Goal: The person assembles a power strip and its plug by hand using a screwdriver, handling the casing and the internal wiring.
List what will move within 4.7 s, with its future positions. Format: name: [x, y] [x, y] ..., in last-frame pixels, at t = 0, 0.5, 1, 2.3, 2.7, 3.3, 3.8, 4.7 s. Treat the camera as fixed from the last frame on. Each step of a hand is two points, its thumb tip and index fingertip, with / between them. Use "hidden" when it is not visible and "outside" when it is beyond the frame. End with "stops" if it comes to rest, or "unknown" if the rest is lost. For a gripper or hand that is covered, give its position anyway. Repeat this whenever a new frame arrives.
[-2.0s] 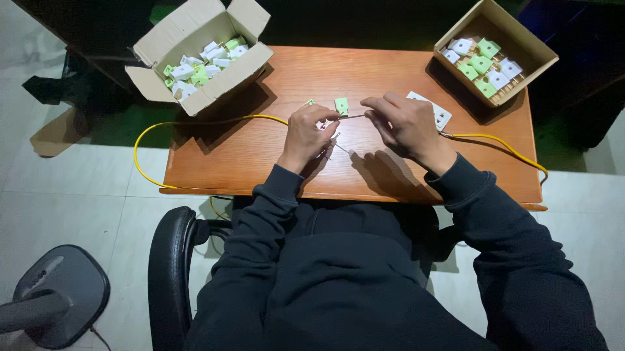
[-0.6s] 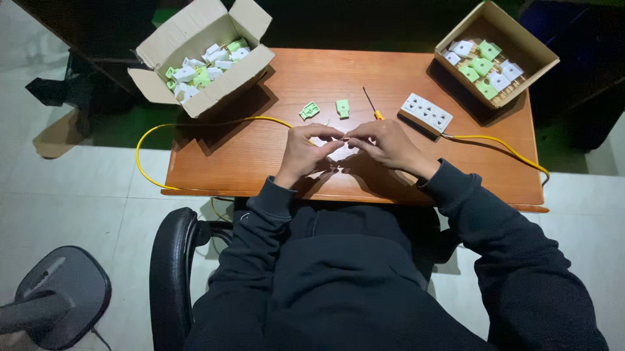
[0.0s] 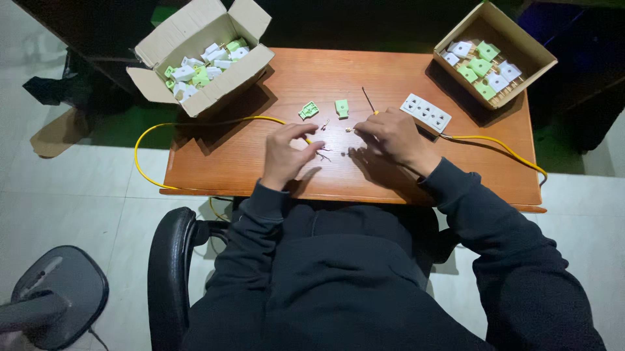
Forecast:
metal plug pin: [351, 130] [351, 127] [347, 135] [345, 144] [345, 145] [341, 144] [338, 145] [336, 148]
left hand: [324, 143]/[319, 127] [331, 148]/[330, 145] [335, 146]/[336, 143] [337, 150]/[338, 149] [335, 148]/[338, 148] [331, 150]/[331, 144] [330, 147]/[331, 144] [332, 150]/[331, 149]
right hand: [361, 129]/[358, 130] [363, 130]/[359, 129] [355, 135]/[352, 135] [355, 146]/[353, 142] [355, 147]/[350, 143] [350, 148]/[348, 144] [345, 147]/[344, 145] [343, 148]/[343, 148]

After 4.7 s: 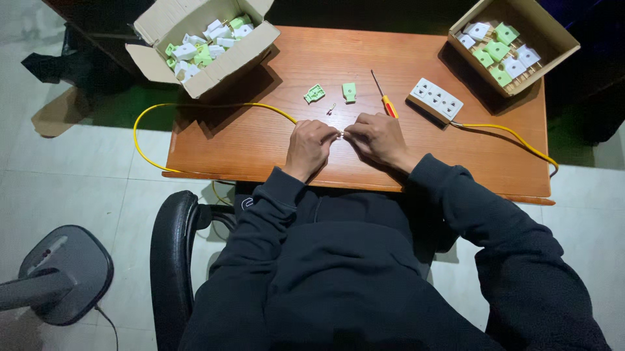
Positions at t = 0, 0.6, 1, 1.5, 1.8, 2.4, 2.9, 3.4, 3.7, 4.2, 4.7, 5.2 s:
yellow-handled screwdriver: [384, 98] [384, 98] [384, 98] [384, 98] [384, 98] [384, 98] [384, 98] [384, 98] [384, 98] [385, 99] [365, 121] [373, 98]
green plug casing half: [349, 93] [349, 93] [349, 93] [349, 93] [349, 93] [349, 93] [349, 93] [349, 93] [349, 93] [349, 93] [339, 118] [336, 117]
right hand: [348, 134]/[348, 134] [346, 132]/[347, 129] [344, 132]/[344, 130] [343, 132]/[346, 128] [341, 131]/[346, 128] [347, 124]/[349, 120] [344, 128]/[344, 128] [346, 129]/[343, 127] [345, 128]/[343, 127] [392, 121]/[390, 101] [382, 112]/[382, 101] [384, 109]/[385, 99]

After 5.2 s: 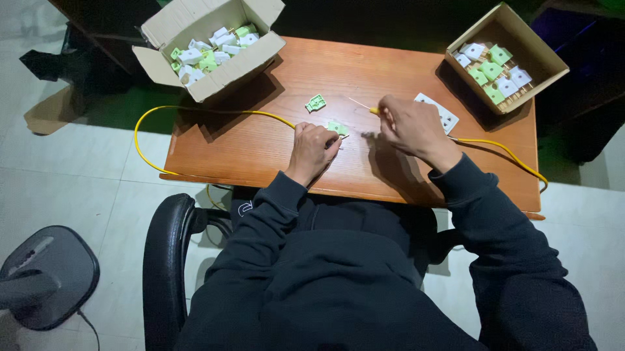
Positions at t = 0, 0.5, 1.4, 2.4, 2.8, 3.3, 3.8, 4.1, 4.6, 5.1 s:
yellow-handled screwdriver: [373, 110] [359, 128] [351, 134] [354, 133] [352, 127] [353, 123] [350, 128] stops
right hand: [383, 121]/[384, 111] [359, 124]/[365, 127] [360, 127]/[357, 132] [356, 129]/[368, 126] [344, 133]/[351, 116] [341, 132]/[352, 110] [347, 129]/[348, 117] [342, 128]/[350, 114] [345, 127]/[358, 115] [347, 128]/[354, 124]

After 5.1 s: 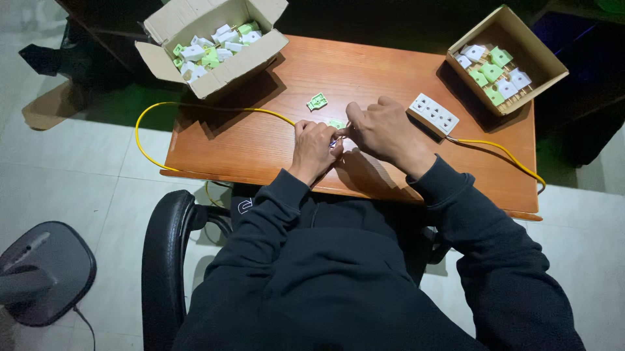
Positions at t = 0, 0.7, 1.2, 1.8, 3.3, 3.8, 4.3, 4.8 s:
yellow-handled screwdriver: [350, 127] [342, 128] [347, 129] [345, 129] hidden [359, 134] [374, 132] [393, 101]
right hand: [349, 127]/[356, 123] [351, 126]/[359, 121] [344, 133]/[355, 127] [348, 126]/[359, 117] [353, 134]/[355, 127] [352, 132]/[364, 129] [357, 131]/[371, 131] [383, 106]/[400, 105]

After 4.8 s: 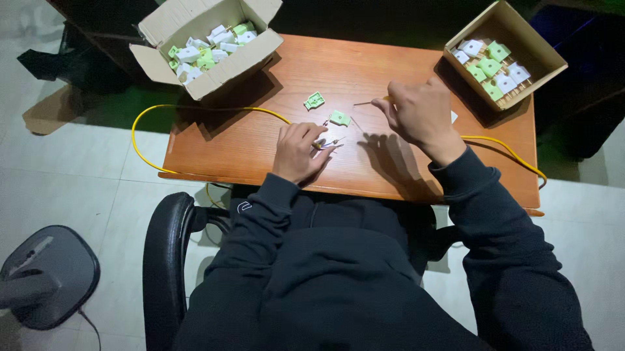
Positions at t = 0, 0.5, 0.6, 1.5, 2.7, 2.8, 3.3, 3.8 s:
yellow-handled screwdriver: [384, 99] [362, 117] [360, 118] [392, 117] stops
metal plug pin: [326, 122] [326, 122] [326, 122] [326, 122] [348, 130] [347, 131] [349, 130] [340, 133]
left hand: [332, 149]/[326, 130] [327, 153]/[328, 152] [327, 153]/[328, 152] [326, 146]/[328, 143] [330, 135]/[331, 134] stops
right hand: [380, 103]/[397, 102] [371, 125]/[374, 123] [368, 125]/[372, 123] [340, 129]/[340, 125] [351, 132]/[349, 127] [350, 132]/[346, 125] [354, 129]/[351, 121] [343, 134]/[343, 126]

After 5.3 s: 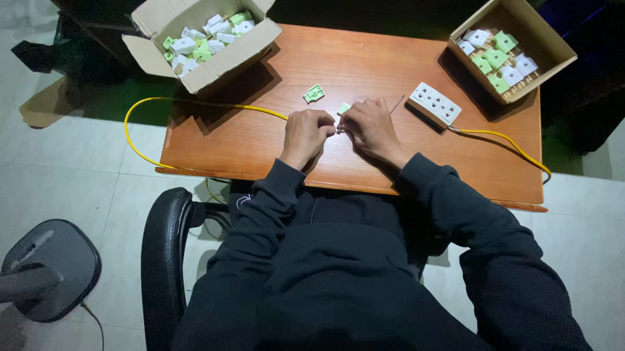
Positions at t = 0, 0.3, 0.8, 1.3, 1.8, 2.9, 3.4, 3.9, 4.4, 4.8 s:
yellow-handled screwdriver: [393, 110] [393, 110] [393, 110] [393, 110] [393, 110] hidden [375, 120] [361, 97] [352, 104] [346, 109]
right hand: [342, 126]/[343, 122] [342, 128]/[343, 123] [345, 125]/[346, 125] [343, 122]/[342, 121] [350, 122]/[343, 122] [356, 116]/[354, 117] [386, 123]/[384, 118] [352, 98]/[360, 85] [347, 109]/[348, 97] [343, 100]/[347, 87]

